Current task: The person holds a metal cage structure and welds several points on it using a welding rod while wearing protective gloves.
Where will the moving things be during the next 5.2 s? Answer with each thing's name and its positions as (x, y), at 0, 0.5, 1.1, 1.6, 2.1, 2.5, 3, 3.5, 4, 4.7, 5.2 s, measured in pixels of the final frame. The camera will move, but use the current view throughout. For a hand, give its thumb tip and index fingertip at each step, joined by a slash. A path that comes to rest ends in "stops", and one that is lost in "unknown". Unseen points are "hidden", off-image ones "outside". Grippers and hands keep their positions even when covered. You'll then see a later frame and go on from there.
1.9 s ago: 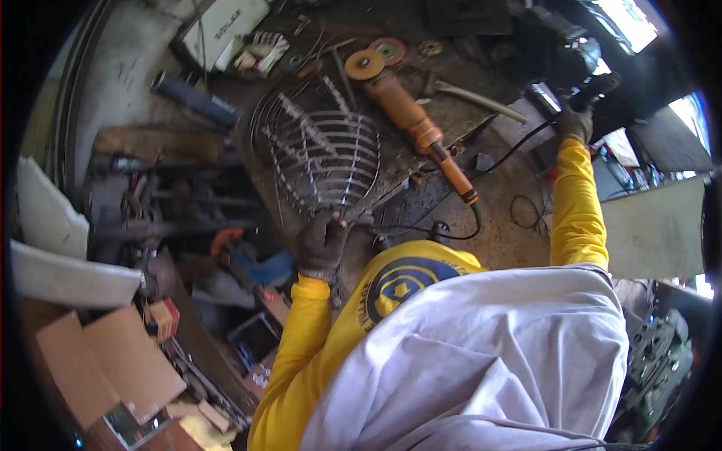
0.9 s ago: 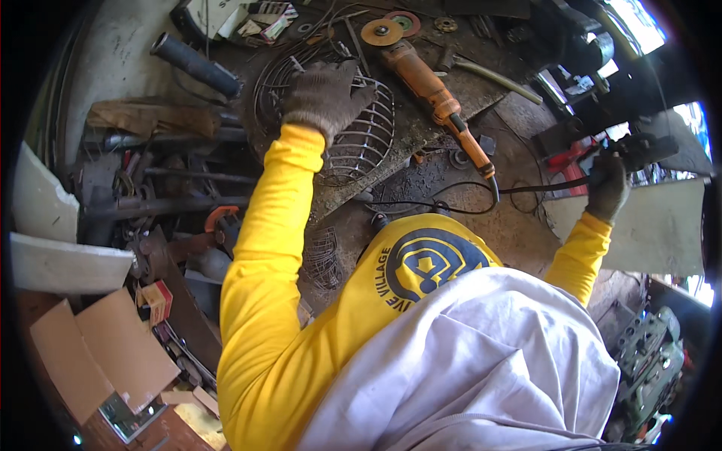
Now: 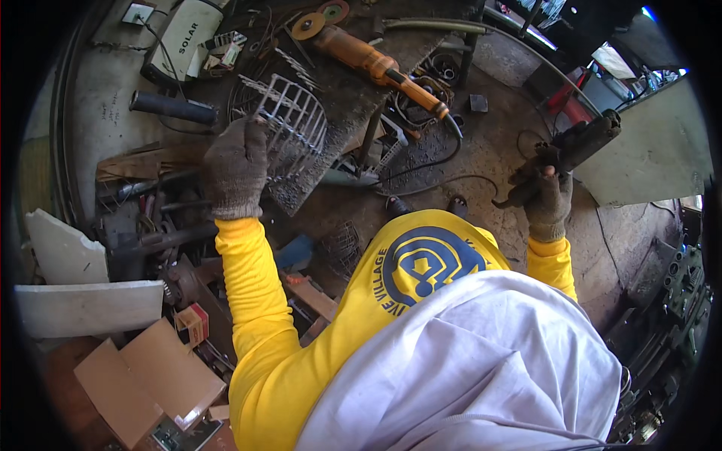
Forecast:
metal wire cage: (288, 126) (296, 158) (302, 132) (276, 135) (276, 135) (276, 135) (276, 135) (276, 135) (276, 135) (276, 135) (303, 133)
orange angle grinder: (367, 60) (367, 60) (367, 60) (367, 60) (373, 71) (350, 166) (204, 218) (232, 117) (245, 76) (231, 87) (229, 89)
black electrode holder with welding rod: (570, 150) (556, 159) (556, 173) (564, 182) (588, 173) (591, 140) (572, 142) (532, 201) (529, 239) (512, 209) (522, 170)
left hand: (256, 123)/(251, 121) (271, 139)/(260, 146) (303, 83)/(285, 81) (372, 61)/(356, 54) (361, 45)/(339, 50) (374, 165)/(338, 125) (217, 214)/(196, 202) (240, 110)/(227, 98) (253, 79)/(239, 65) (233, 78)/(223, 71) (289, 99)/(271, 82)
right hand: (552, 166)/(541, 146) (542, 181)/(528, 158) (539, 183)/(530, 163) (552, 182)/(542, 167) (579, 175)/(568, 162) (591, 133)/(569, 130) (568, 138)/(552, 124) (528, 197)/(517, 186) (520, 234)/(518, 213) (502, 210)/(498, 190) (508, 178)/(498, 164)

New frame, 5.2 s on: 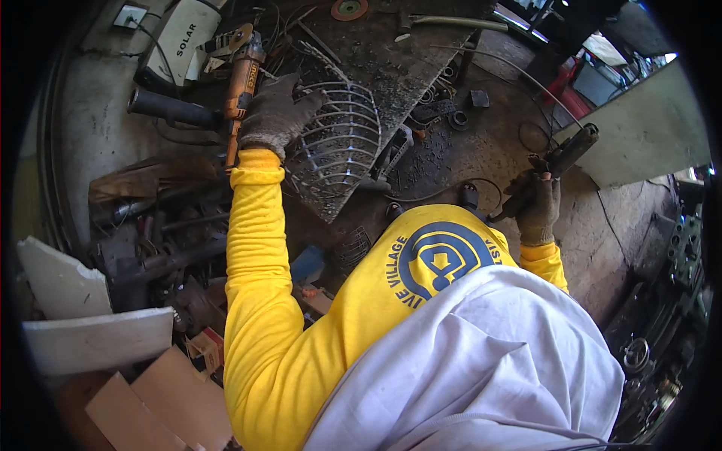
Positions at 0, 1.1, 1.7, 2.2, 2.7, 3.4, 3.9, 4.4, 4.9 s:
metal wire cage: (336, 133) (392, 144) (370, 132) (335, 129) (338, 115) (343, 112) (338, 114) stops
black electrode holder with welding rod: (557, 163) (563, 134) (560, 132) (552, 142) (551, 130) (552, 129) (547, 142) (543, 137) (540, 135)
left hand: (318, 96)/(293, 79) (388, 158)/(362, 143) (347, 158)/(310, 152) (308, 142)/(281, 137) (307, 104)/(284, 102) (316, 87)/(282, 104) (306, 86)/(280, 101) (314, 81)/(282, 101) (308, 84)/(278, 101)
right hand: (547, 172)/(534, 159) (558, 143)/(542, 134) (556, 147)/(538, 136) (548, 156)/(529, 142) (538, 151)/(524, 133) (528, 154)/(522, 134) (517, 169)/(520, 143) (513, 159)/(517, 138) (509, 159)/(512, 139)

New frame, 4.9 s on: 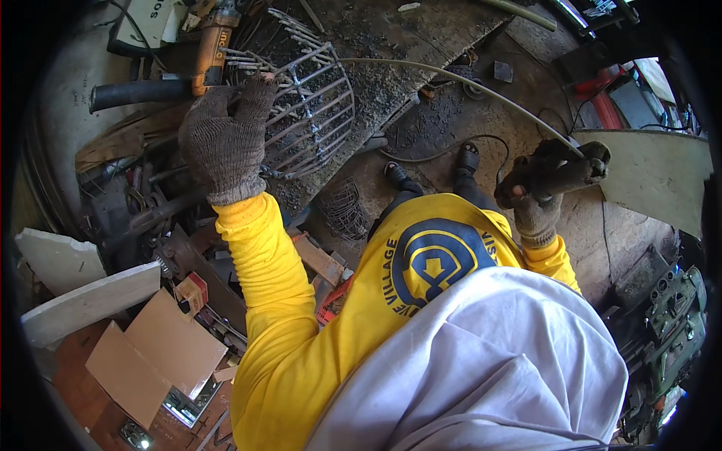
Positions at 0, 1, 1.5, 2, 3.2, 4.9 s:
black electrode holder with welding rod: (560, 173) (566, 130) (547, 106) (565, 112) (575, 184) (573, 186)
left hand: (270, 77)/(239, 92) (276, 77)/(244, 91) (273, 84)/(247, 106) (274, 90)/(245, 102) stops
right hand: (515, 189)/(526, 162) (535, 162)/(547, 140) (523, 156)/(541, 129) (530, 149)/(539, 131) (526, 201)/(536, 170) (525, 201)/(539, 169)

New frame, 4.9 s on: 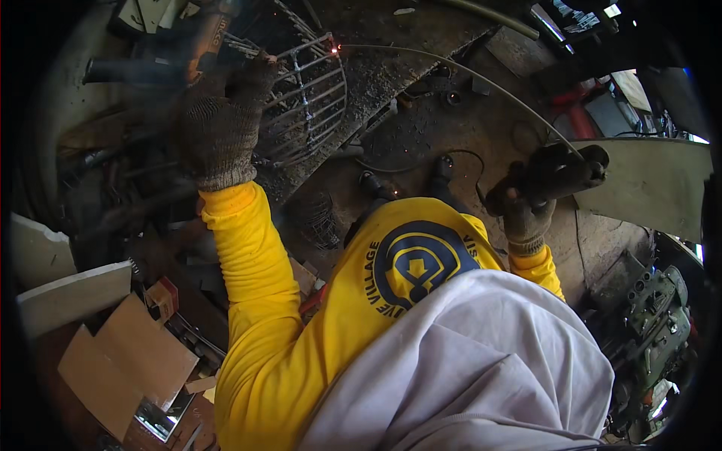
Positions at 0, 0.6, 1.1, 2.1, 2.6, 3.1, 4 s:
metal wire cage: (302, 101) (303, 99) (295, 112) (302, 100) (300, 101) (301, 105) (285, 87)
black electrode holder with welding rod: (555, 176) (551, 174) (548, 174) stops
left hand: (272, 62)/(242, 78) (274, 65)/(238, 79) (251, 78)/(223, 75) (272, 64)/(243, 73) (272, 64)/(237, 82) (243, 67)/(222, 71) (240, 48)/(220, 60)
right hand: (510, 190)/(522, 162) (507, 190)/(513, 167) (500, 185)/(513, 161) (503, 186)/(513, 163) (499, 188)/(505, 164) (493, 185)/(507, 164) (505, 183)/(517, 162)

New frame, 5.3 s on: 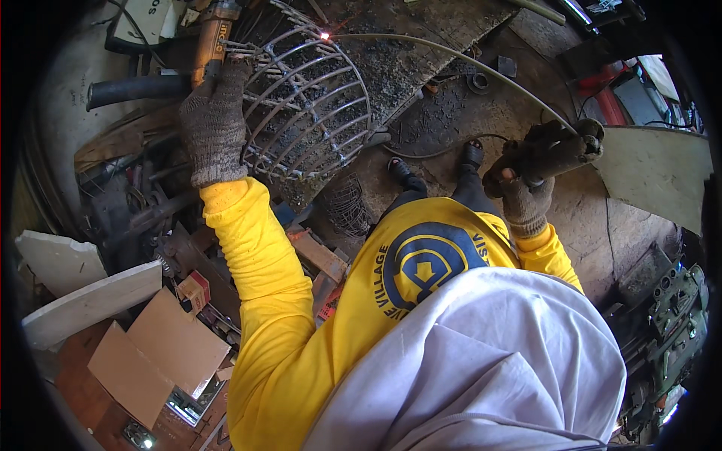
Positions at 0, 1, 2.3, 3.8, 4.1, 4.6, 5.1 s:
left hand: (234, 61)/(236, 76) (228, 82)/(232, 64) (231, 86)/(225, 79) (235, 71)/(228, 72) (234, 84)/(225, 70) (234, 82)/(231, 77) (239, 65)/(230, 78)

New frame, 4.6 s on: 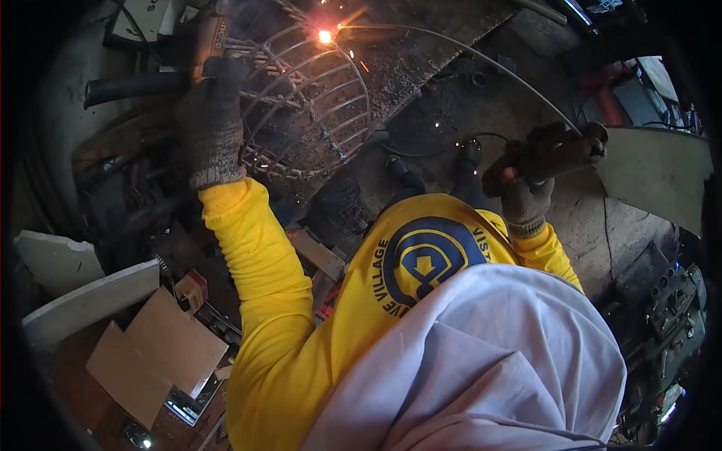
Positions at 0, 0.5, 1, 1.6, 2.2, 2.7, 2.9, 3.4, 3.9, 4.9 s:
left hand: (237, 79)/(233, 74) (242, 62)/(232, 75) (231, 71)/(216, 92) (236, 76)/(217, 95) (226, 90)/(204, 81) (225, 90)/(227, 70) (232, 92)/(227, 75) (233, 77)/(219, 91) (223, 96)/(211, 77) (234, 73)/(219, 89)
right hand: (506, 172)/(513, 143) (504, 173)/(508, 149) (509, 177)/(519, 149) (504, 183)/(512, 158) (503, 182)/(512, 154) (513, 179)/(528, 148) (511, 177)/(525, 150) (502, 183)/(515, 158) (509, 181)/(519, 147) (502, 181)/(511, 155)

